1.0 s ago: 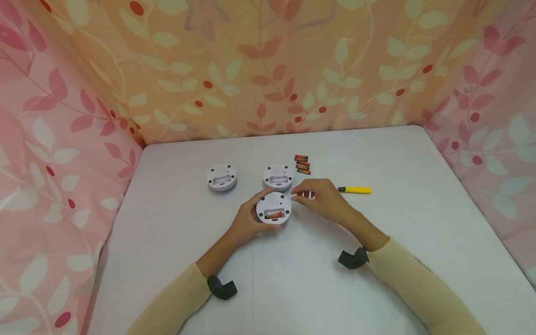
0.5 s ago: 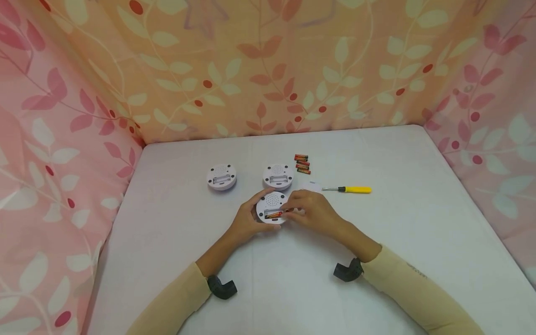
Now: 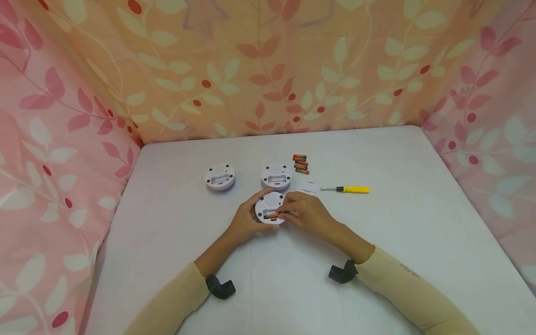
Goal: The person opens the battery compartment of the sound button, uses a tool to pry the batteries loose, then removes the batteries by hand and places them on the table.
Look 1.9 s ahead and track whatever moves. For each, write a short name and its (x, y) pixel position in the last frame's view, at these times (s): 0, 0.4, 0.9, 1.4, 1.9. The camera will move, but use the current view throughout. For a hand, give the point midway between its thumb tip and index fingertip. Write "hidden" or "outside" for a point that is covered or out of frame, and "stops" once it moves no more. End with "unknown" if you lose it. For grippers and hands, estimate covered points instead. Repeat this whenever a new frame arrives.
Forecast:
orange and black battery: (271, 215) (273, 214) (284, 197) (295, 169) (299, 153)
right hand: (277, 216) (278, 215) (290, 198) (301, 169) (305, 152)

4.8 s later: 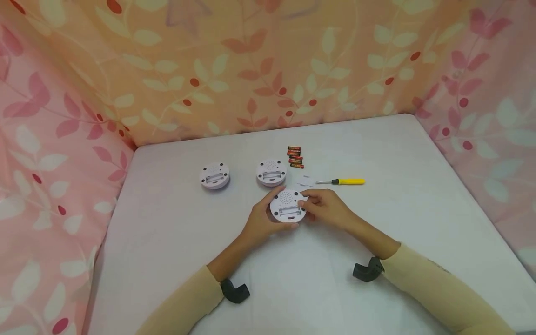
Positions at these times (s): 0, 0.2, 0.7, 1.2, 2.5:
round white sound button: (288, 206) (297, 204) (316, 190) (330, 171) (328, 160)
left hand: (290, 205) (299, 202) (316, 188) (321, 173) (319, 162)
right hand: (296, 202) (307, 199) (323, 185) (339, 167) (338, 156)

